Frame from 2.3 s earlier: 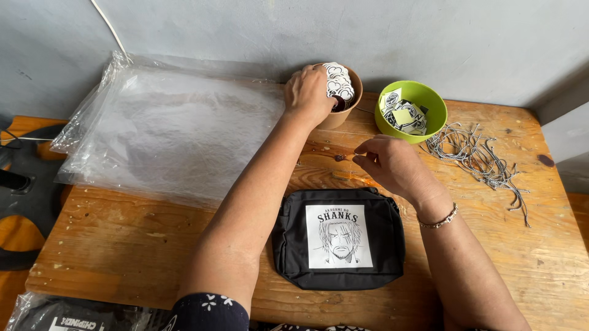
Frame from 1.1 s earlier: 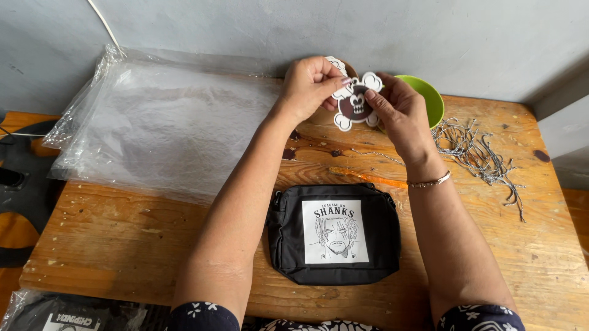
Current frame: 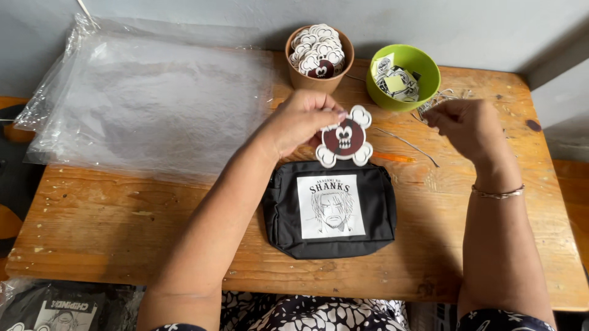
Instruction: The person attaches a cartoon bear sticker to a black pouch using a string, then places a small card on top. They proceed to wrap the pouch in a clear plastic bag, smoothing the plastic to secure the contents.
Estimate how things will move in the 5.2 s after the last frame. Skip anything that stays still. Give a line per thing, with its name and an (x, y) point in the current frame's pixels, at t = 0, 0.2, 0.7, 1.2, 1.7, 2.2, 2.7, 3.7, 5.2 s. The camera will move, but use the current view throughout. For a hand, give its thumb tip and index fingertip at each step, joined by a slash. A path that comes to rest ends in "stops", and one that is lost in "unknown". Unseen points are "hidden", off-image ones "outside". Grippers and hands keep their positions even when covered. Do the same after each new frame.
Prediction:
maroon and white cartoon bear tag: (344, 138) (352, 165) (342, 171) (353, 195) (333, 190) (335, 194) (333, 177) (349, 163) (349, 163)
black and white string: (410, 144) (418, 146) (407, 161) (335, 177) (343, 177) (334, 171) (337, 165) (316, 167) (311, 165)
left hand: (342, 116)/(341, 116) (349, 146)/(348, 146) (339, 155)/(340, 152) (346, 183)/(353, 182) (343, 171)/(340, 175) (343, 168)/(339, 170) (327, 166)/(331, 148) (334, 167)/(340, 154) (336, 165)/(338, 150)
right hand: (429, 116)/(427, 117) (405, 134)/(406, 127) (401, 135)/(398, 134) (357, 175)/(351, 166) (367, 173)/(363, 166) (343, 172)/(338, 160) (366, 161)/(361, 162) (345, 165)/(347, 169) (345, 160)/(348, 162)

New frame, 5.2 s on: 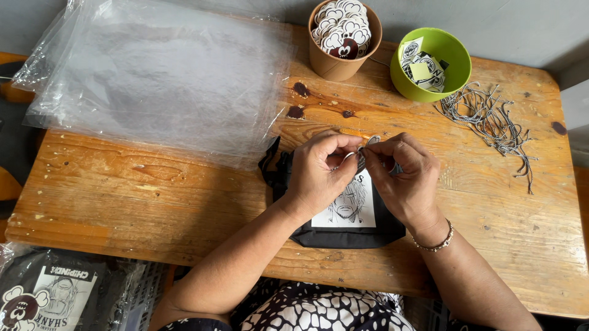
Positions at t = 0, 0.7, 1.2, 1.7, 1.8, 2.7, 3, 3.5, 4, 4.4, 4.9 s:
maroon and white cartoon bear tag: (370, 153) (371, 155) (363, 178) (359, 175) (357, 175) (357, 178) (360, 180) (348, 172) (357, 199) (357, 202) (356, 207)
black and white string: (354, 154) (359, 155) (364, 154) (359, 150) (361, 149) (364, 153) (362, 150) (340, 147) (364, 170) (369, 168) (386, 186)
left hand: (355, 154)/(360, 138) (362, 158)/(367, 142) (357, 152)/(365, 147) (359, 154)/(360, 151) (363, 155)/(364, 152) (365, 156)/(365, 155) (359, 151)/(367, 159) (331, 135)/(332, 139) (357, 164)/(354, 163) (355, 169)/(355, 166) (364, 169)/(369, 155)
right hand: (366, 149)/(370, 152) (366, 149)/(368, 147) (358, 163)/(362, 156) (361, 156)/(362, 148) (359, 156)/(363, 149) (365, 160)/(367, 153) (365, 163)/(367, 156) (354, 200)/(348, 196) (382, 174)/(381, 162) (379, 166)/(380, 159) (420, 147)/(414, 140)

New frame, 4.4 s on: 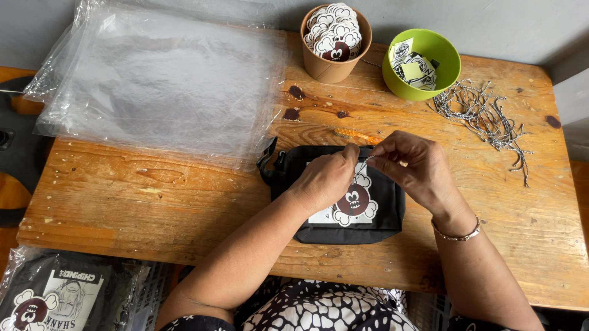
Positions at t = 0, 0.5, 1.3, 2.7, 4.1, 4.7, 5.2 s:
maroon and white cartoon bear tag: (352, 199) (352, 203) (374, 209) (364, 232) stops
black and white string: (364, 165) (380, 181) (377, 175) (373, 191) (378, 191) (385, 195) (384, 196)
black pouch with Shanks print: (339, 195) (339, 195) (342, 204) (332, 219) stops
left hand: (351, 166)/(351, 164) (358, 166)/(363, 152) (379, 165)/(377, 143) (367, 166)/(364, 170) (371, 167)/(361, 152) (373, 166)/(368, 163) (371, 172)/(373, 162)
right hand: (373, 163)/(373, 156) (410, 141)/(404, 135) (366, 174)/(369, 176) (369, 198)/(368, 201) (375, 196)/(374, 200) (383, 200)/(382, 203) (381, 201)/(381, 205)

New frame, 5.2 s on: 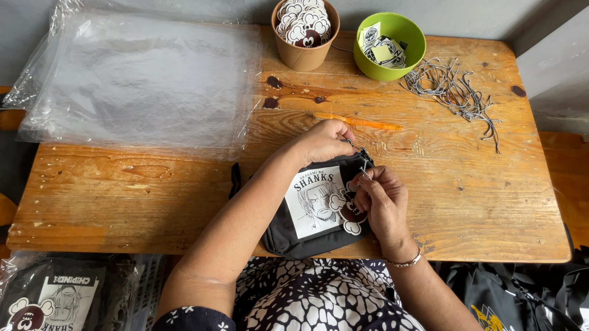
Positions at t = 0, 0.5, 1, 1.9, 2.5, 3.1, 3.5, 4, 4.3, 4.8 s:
maroon and white cartoon bear tag: (352, 208) (353, 209) (352, 210) (353, 210) (354, 199) (358, 194) (362, 193) stops
black and white string: (364, 171) (362, 172) (361, 172) (356, 168) (352, 155) (352, 147) (355, 144) (357, 145) (357, 144) (352, 145)
left hand: (352, 151)/(354, 142) (341, 151)/(344, 150) (339, 150)/(330, 151) (347, 145)/(341, 149) (341, 149)/(344, 151) (341, 146)/(343, 149) (339, 144)/(340, 148) (337, 142)/(334, 153) (337, 143)/(334, 154) (337, 145)/(340, 150)
right hand: (362, 176)/(362, 180) (361, 178)/(361, 182) (360, 178)/(360, 181) (353, 176)/(354, 177) (350, 159)/(348, 160) (343, 145)/(343, 144) (347, 145)/(349, 147) (350, 148)/(355, 149) (349, 150)/(355, 151) (344, 144)/(349, 149)

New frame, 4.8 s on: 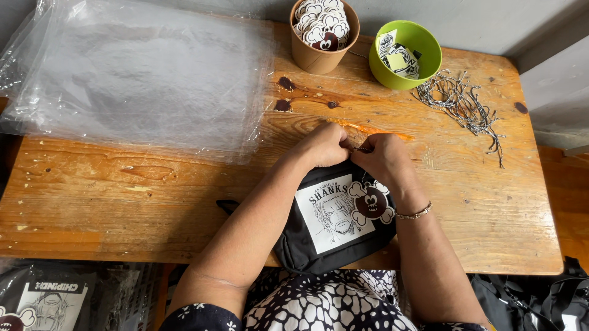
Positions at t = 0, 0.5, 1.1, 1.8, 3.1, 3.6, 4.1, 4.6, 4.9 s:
maroon and white cartoon bear tag: (371, 202) (371, 203) (372, 206) (375, 211) (377, 215) (377, 215) (377, 212) (376, 215) (376, 218)
black and white string: (362, 153) (361, 154) (367, 157) (376, 161) (378, 164) (378, 163) (377, 162) (376, 163) (372, 166)
black pouch with Shanks print: (333, 214) (333, 215) (333, 216) (334, 221) (334, 224) (335, 225) (334, 223) (333, 224) (333, 228)
left hand: (349, 153)/(351, 158) (351, 156)/(353, 157) (353, 159)/(356, 161) (359, 160)/(357, 164) (357, 166)/(357, 169) (362, 169)/(361, 167) (362, 160)/(361, 151) (361, 163)/(363, 151) (359, 166)/(362, 155)
right hand: (354, 152)/(358, 156) (355, 155)/(358, 157) (362, 158)/(363, 157) (366, 165)/(365, 163) (367, 169)/(365, 168) (361, 166)/(358, 167) (368, 167)/(367, 167) (363, 169)/(364, 167) (363, 169)/(364, 168)

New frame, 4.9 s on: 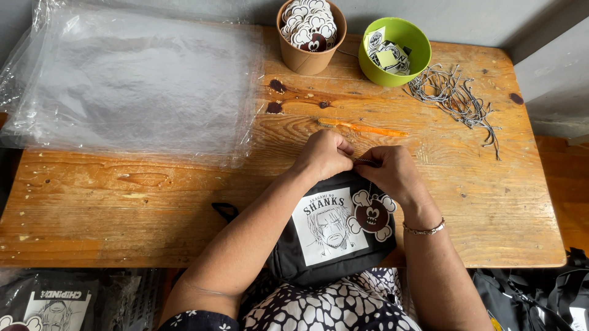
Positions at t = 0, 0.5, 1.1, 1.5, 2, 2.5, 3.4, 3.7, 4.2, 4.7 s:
maroon and white cartoon bear tag: (372, 216) (373, 223) (375, 222) (374, 229) (377, 231) (377, 228) (353, 208) (350, 202) (350, 192) (352, 144)
black and white string: (366, 165) (366, 170) (368, 171) (364, 176) (366, 179) (365, 178) (363, 165) (369, 159) (368, 151) (375, 113)
black pouch with Shanks print: (329, 227) (328, 232) (327, 231) (326, 234) (328, 235) (326, 234) (328, 232) (328, 232) (326, 227) (331, 170)
left hand: (353, 164)/(355, 153) (353, 172)/(353, 156) (356, 174)/(360, 168) (356, 181)/(354, 175) (351, 178)/(345, 184) (347, 165)/(340, 175) (361, 160)/(351, 168) (359, 168)/(356, 166) (360, 174)/(359, 160) (366, 127)/(366, 117)
right hand: (358, 168)/(358, 166) (356, 179)/(358, 173) (359, 178)/(362, 175) (354, 181)/(360, 175) (354, 184)/(360, 175) (358, 183)/(364, 176) (356, 168)/(354, 172) (367, 161)/(365, 161) (367, 144)/(361, 153) (377, 111)/(370, 114)

